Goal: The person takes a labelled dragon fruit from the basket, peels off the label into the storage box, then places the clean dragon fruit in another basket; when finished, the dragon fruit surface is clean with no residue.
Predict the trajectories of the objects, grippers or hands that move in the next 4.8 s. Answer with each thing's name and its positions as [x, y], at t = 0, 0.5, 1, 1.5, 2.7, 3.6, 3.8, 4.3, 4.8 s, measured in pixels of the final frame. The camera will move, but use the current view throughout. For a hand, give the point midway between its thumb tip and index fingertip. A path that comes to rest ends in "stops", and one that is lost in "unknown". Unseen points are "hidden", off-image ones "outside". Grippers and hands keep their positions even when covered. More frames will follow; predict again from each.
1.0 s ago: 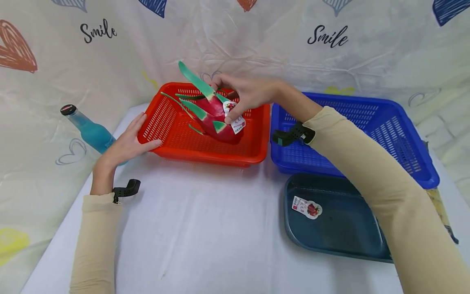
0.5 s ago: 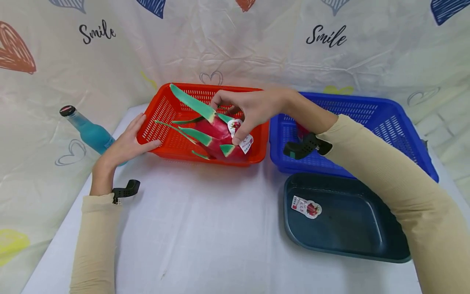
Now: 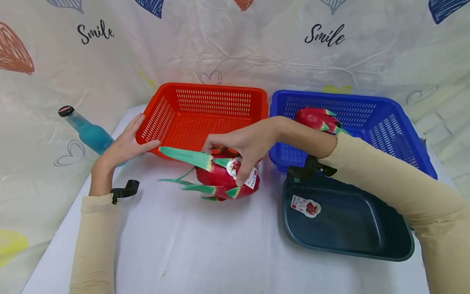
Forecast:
red dragon fruit with long green leaves: [225, 175] [228, 207] stops
white and red fruit label: [242, 172] [241, 203] [238, 207] stops
left hand: [157, 126] [156, 126] [156, 126] [156, 126] [221, 186] [236, 204] stops
right hand: [227, 172] [229, 208] [227, 211] [230, 209] [234, 207] [238, 208] [238, 208] [241, 203] [241, 204]

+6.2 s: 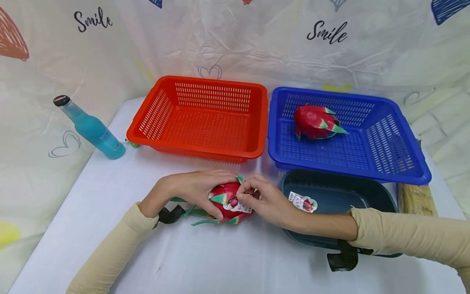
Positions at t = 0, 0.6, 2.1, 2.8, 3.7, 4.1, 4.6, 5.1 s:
white and red fruit label: [237, 205] [241, 203] [242, 201] [248, 195] [295, 204] [315, 209] [333, 207] [337, 211]
right hand: [244, 198] [244, 196] [243, 195] [249, 187] [294, 194] [319, 200] [335, 198] [337, 202]

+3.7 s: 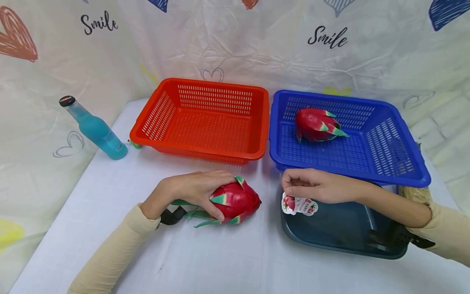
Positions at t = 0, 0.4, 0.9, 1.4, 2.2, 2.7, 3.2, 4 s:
white and red fruit label: [296, 204] [315, 210] [333, 208] [337, 212] stops
right hand: [295, 195] [320, 201] [335, 199] [338, 203] [337, 206] [338, 209] [335, 214] [336, 216]

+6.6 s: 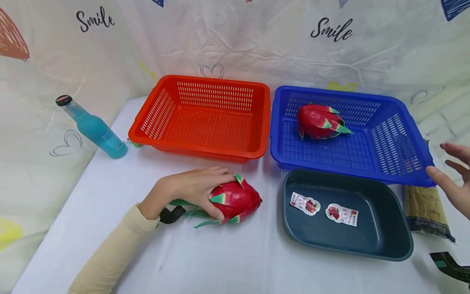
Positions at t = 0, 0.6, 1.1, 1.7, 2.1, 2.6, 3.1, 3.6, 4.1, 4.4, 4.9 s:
red dragon fruit with long green leaves: [231, 200] [232, 200] [236, 201] [242, 205] [246, 205] [253, 200] [260, 189] [296, 154] [329, 122] [334, 129] [350, 129]
left hand: [237, 204] [239, 204] [243, 203] [249, 206] [251, 203] [259, 195] [265, 184] [306, 151] [350, 119] [360, 124] [376, 122]
right hand: [447, 153] [429, 160] stops

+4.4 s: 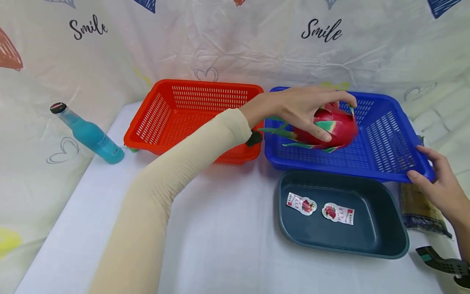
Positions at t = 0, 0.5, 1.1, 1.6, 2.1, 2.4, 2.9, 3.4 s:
red dragon fruit with long green leaves: [325, 128] [343, 128] [334, 144] [331, 149] [329, 150] stops
left hand: [351, 122] [367, 120] [359, 140] [358, 148] [357, 152] [356, 152] [357, 152] [357, 148]

